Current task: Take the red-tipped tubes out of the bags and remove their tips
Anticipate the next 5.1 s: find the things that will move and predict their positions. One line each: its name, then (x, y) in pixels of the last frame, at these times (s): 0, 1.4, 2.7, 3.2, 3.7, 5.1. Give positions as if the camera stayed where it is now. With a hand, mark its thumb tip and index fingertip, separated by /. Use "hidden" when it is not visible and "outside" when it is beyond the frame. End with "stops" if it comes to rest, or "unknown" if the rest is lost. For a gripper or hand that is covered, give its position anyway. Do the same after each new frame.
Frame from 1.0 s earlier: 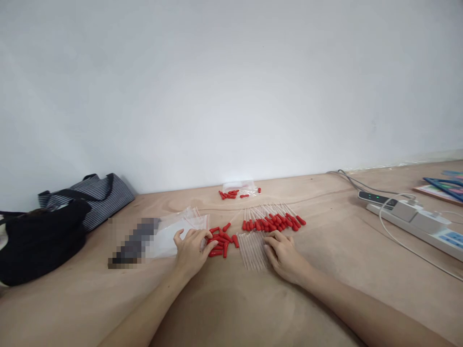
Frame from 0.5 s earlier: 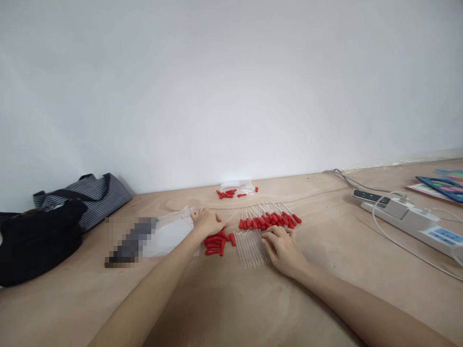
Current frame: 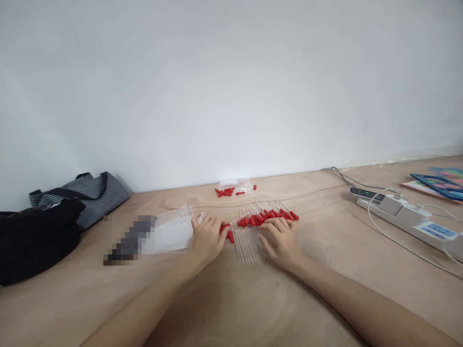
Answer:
clear glass tube: (235, 226) (253, 246) (263, 247) hidden hidden hidden
red rubber tip: (224, 229) (234, 248) (201, 229) hidden hidden hidden
clear glass tube: hidden hidden (240, 212) (240, 212) (236, 212) (257, 250)
red rubber tip: hidden hidden (239, 222) (239, 222) hidden (245, 250)
left hand: (226, 226)/(227, 228) (235, 247)/(237, 249) (206, 228)/(205, 230) (230, 219)/(229, 222) (234, 213)/(230, 217) (243, 249)/(244, 251)
right hand: (263, 235)/(259, 232) (263, 244)/(244, 238) (263, 239)/(260, 243) (269, 231)/(267, 237) (269, 227)/(269, 235) (257, 248)/(252, 251)

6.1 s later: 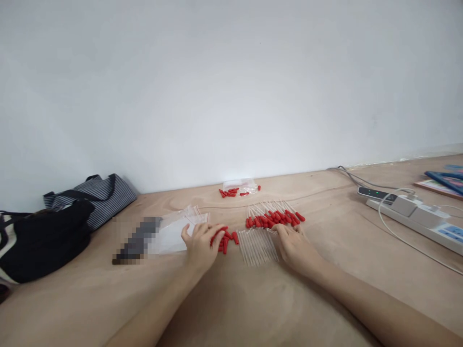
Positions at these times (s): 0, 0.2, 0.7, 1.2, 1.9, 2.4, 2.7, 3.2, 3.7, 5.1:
red rubber tip: (221, 229) (220, 218) hidden hidden hidden hidden hidden hidden hidden hidden
clear glass tube: hidden (248, 212) (248, 212) (246, 213) (250, 238) (263, 251) (263, 252) (267, 250) (280, 244) hidden
red rubber tip: hidden (248, 224) (248, 224) (249, 224) (238, 242) (250, 251) (252, 253) (244, 250) (209, 232) hidden
red rubber tip: hidden hidden hidden hidden (248, 224) (248, 224) (248, 224) (248, 224) (248, 224) (235, 231)
left hand: (221, 231)/(225, 228) (221, 219)/(221, 220) (236, 222)/(232, 224) (251, 218)/(245, 219) (237, 243)/(235, 244) (248, 251)/(249, 251) (249, 252)/(249, 255) (242, 249)/(244, 249) (217, 230)/(215, 233) (234, 232)/(233, 235)
right hand: (286, 238)/(273, 234) (287, 239)/(275, 238) (275, 240)/(271, 247) (275, 237)/(271, 242) (261, 245)/(257, 238) (261, 247)/(256, 249) (257, 250)/(261, 254) (260, 245)/(271, 248) (286, 236)/(279, 240) (278, 231)/(272, 226)

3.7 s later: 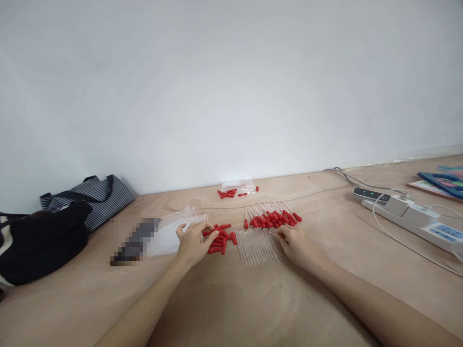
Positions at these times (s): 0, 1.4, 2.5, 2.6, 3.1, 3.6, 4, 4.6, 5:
clear glass tube: (245, 213) (243, 221) (260, 254) (261, 256) (262, 254) (280, 240) (278, 244) hidden hidden
red rubber tip: (246, 225) (233, 231) (249, 254) (249, 254) (248, 252) (216, 220) (218, 223) hidden hidden
left hand: (216, 231)/(214, 234) (232, 232)/(231, 236) (248, 254)/(249, 254) (248, 253)/(248, 254) (244, 251)/(247, 252) (218, 221)/(216, 220) (222, 219)/(217, 226) (231, 217)/(229, 221) (266, 226)/(268, 221)
right hand: (284, 236)/(276, 240) (275, 231)/(270, 226) (256, 252)/(260, 256) (255, 252)/(261, 257) (255, 250)/(267, 256) (284, 234)/(279, 234) (276, 235)/(277, 241) (276, 231)/(275, 237) (276, 230)/(278, 238)

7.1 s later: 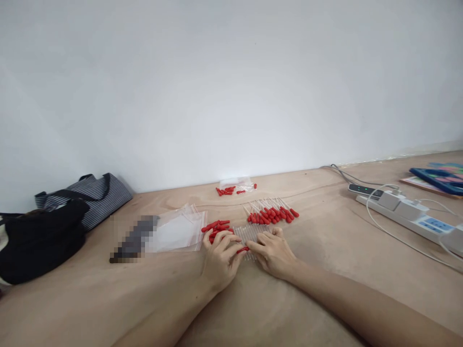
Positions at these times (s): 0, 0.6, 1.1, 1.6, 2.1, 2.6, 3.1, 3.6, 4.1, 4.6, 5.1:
clear glass tube: (257, 249) (259, 249) (265, 240) (258, 242) (253, 243) hidden hidden hidden hidden hidden hidden
red rubber tip: (244, 250) (242, 249) (215, 253) (215, 249) (215, 250) hidden hidden hidden hidden hidden hidden
clear glass tube: hidden hidden hidden hidden (247, 210) (247, 210) (249, 210) (244, 226) (255, 246) (254, 251) (263, 237)
red rubber tip: hidden hidden hidden hidden (251, 219) (251, 219) (250, 216) (229, 237) (243, 247) (242, 252) (223, 236)
left hand: (244, 250)/(246, 251) (238, 249)/(243, 248) (217, 254)/(215, 253) (216, 250)/(213, 248) (215, 249)/(215, 251) (249, 229)/(247, 226) (251, 215)/(249, 213) (227, 239)/(231, 237) (244, 248)/(245, 247) (242, 251)/(242, 254) (225, 235)/(228, 235)
right hand: (255, 248)/(250, 249) (248, 248)/(260, 250) (270, 237)/(257, 234) (263, 240)/(255, 243) (253, 243)/(248, 245) (272, 230)/(270, 236) (259, 265)/(253, 251) (259, 239)/(255, 229) (256, 245)/(251, 248) (258, 251)/(246, 249) (269, 240)/(255, 230)

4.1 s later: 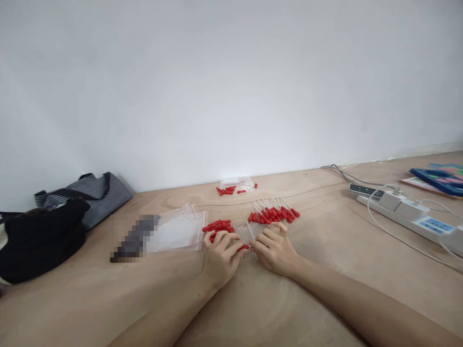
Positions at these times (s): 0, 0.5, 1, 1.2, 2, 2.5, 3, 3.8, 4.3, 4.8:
clear glass tube: (256, 246) (256, 251) (264, 237) (266, 239) hidden hidden hidden hidden hidden hidden
red rubber tip: (244, 247) (243, 252) (224, 236) (209, 227) hidden hidden hidden hidden hidden hidden
clear glass tube: hidden hidden hidden (254, 207) (254, 207) (262, 210) (250, 234) (258, 245) (271, 237) (267, 239)
red rubber tip: hidden hidden hidden (251, 217) (251, 217) (266, 219) (236, 235) (244, 247) (222, 235) (227, 214)
left hand: (245, 248)/(246, 247) (243, 250)/(243, 253) (226, 235)/(229, 235) (217, 223)/(215, 223) (252, 216)/(249, 217) (264, 221)/(270, 222) (238, 237)/(236, 235) (245, 248)/(245, 250) (224, 234)/(227, 233) (232, 214)/(228, 216)
right hand: (257, 244)/(252, 247) (259, 251)/(247, 248) (270, 239)/(256, 229) (270, 234)/(259, 231) (257, 240)/(259, 244) (276, 220)/(277, 229) (259, 238)/(255, 226) (256, 245)/(253, 246) (268, 231)/(262, 229) (266, 231)/(260, 236)

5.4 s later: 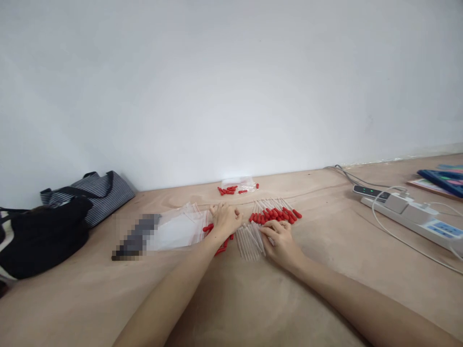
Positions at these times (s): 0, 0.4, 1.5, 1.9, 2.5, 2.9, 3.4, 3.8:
clear glass tube: (254, 208) (253, 210) (258, 245) (259, 249) (274, 234) (271, 239) hidden hidden
red rubber tip: (252, 218) (253, 218) (245, 248) (246, 250) (211, 233) (214, 241) hidden hidden
left hand: (241, 213)/(238, 218) (252, 215)/(249, 220) (241, 249)/(241, 250) (247, 250)/(246, 251) (214, 235)/(214, 230) (219, 241)/(216, 241) (224, 244)/(223, 221) (224, 242)/(222, 221)
right hand: (266, 233)/(259, 234) (271, 235)/(263, 236) (256, 245)/(252, 241) (261, 248)/(253, 249) (280, 232)/(266, 216) (275, 236)/(263, 234) (260, 244)/(257, 238) (258, 245)/(256, 233)

